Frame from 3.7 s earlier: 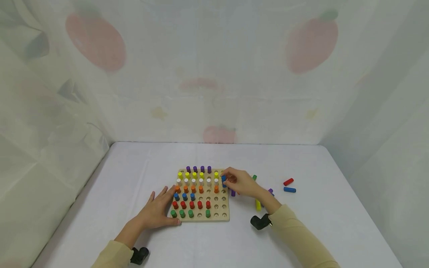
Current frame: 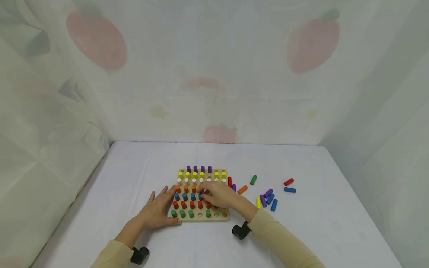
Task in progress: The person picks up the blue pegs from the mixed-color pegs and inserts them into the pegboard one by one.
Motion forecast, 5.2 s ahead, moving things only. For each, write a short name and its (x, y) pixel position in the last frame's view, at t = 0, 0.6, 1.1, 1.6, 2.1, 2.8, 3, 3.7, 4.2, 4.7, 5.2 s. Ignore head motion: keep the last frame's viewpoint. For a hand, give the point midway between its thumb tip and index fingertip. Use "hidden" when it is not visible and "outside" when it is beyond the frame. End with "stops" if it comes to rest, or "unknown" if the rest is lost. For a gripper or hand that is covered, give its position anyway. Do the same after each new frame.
blue peg: (270, 199) (270, 199) (270, 199) (270, 199) (270, 199) (270, 199) (270, 199) (269, 197) (268, 196) (267, 192) (261, 185)
right hand: (194, 196) (200, 193) (215, 189) (237, 184) (251, 187) (264, 198) (264, 200) (263, 199) (262, 198) (261, 193) (255, 187)

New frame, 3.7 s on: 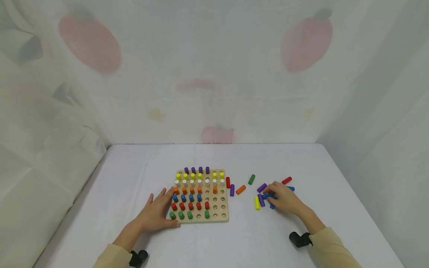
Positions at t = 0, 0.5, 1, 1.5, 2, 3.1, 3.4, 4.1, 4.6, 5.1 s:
blue peg: (267, 196) (267, 195) (265, 191) (260, 184) (248, 184) (223, 189) (219, 191) (210, 195) stops
right hand: (262, 198) (261, 197) (260, 193) (253, 186) (241, 186) (216, 191) (213, 192) (202, 196) stops

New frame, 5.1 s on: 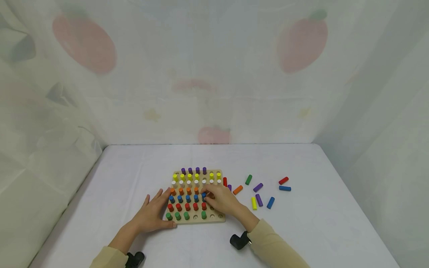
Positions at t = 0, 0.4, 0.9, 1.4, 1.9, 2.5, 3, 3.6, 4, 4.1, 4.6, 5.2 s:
right hand: (197, 197) (197, 198) (197, 198) (204, 196) (213, 195) (235, 198) (254, 199) (265, 202) (265, 204) stops

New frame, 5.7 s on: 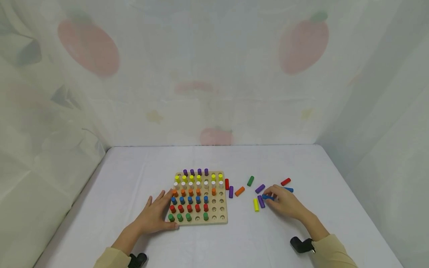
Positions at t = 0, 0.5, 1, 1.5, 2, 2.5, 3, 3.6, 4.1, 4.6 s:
blue peg: (267, 197) (257, 194) (246, 188) (237, 189) (228, 191) (221, 193) (216, 195) (214, 197) (214, 199) hidden
right hand: (261, 200) (251, 196) (239, 190) (230, 191) (221, 192) (214, 196) (210, 198) (208, 199) (207, 201) unknown

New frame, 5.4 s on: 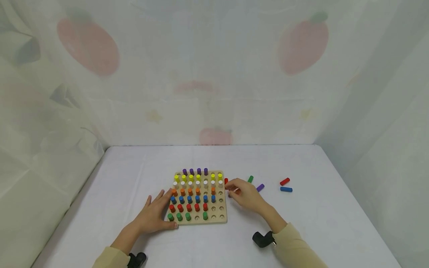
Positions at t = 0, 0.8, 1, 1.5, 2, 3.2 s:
right hand: (222, 191) (254, 187) (262, 186) (276, 185) (279, 190) (280, 191)

